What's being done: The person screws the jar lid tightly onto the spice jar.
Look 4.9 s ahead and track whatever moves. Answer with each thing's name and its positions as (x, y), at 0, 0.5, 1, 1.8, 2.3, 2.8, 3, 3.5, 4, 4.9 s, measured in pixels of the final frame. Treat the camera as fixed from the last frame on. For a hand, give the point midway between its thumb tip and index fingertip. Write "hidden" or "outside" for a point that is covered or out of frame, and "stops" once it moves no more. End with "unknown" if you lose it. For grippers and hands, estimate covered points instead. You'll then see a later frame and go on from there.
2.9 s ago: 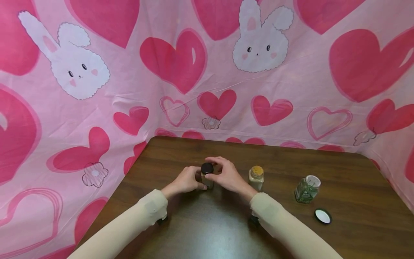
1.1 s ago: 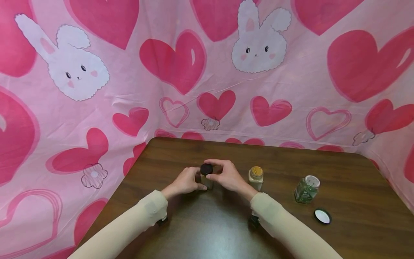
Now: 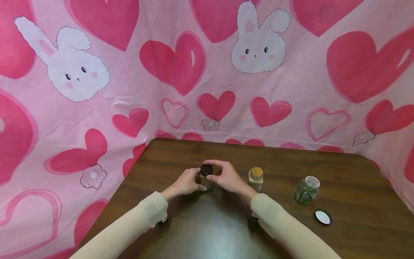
right hand: (204, 171) (204, 172) (204, 172) (204, 172) (203, 172) (203, 171) (203, 172) (202, 171) (207, 175) (219, 181)

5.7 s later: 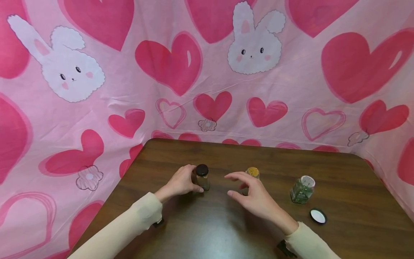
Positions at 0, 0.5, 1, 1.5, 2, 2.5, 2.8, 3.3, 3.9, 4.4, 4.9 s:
left hand: (201, 183) (191, 186) (195, 189) (212, 196) (225, 198) (230, 198) (233, 198) (236, 198) (239, 196) (239, 195) (240, 193)
right hand: (226, 186) (232, 187) (239, 191) (246, 196) (253, 198) (258, 198) (261, 198) (262, 199) (265, 199) (267, 199) (267, 202)

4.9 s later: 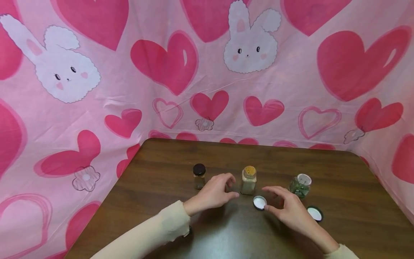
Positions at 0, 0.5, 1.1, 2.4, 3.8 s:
left hand: (237, 191) (239, 189) (244, 186) stops
right hand: (264, 200) (263, 201) (262, 202) (260, 205) (258, 207)

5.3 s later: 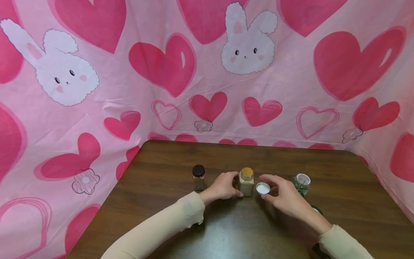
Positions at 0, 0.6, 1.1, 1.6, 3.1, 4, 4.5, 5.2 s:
silver jar lid with white lining: (263, 189) (262, 182) (261, 179) (259, 176) (256, 172) stops
right hand: (262, 188) (262, 181) (260, 178) (258, 175) (254, 171) stops

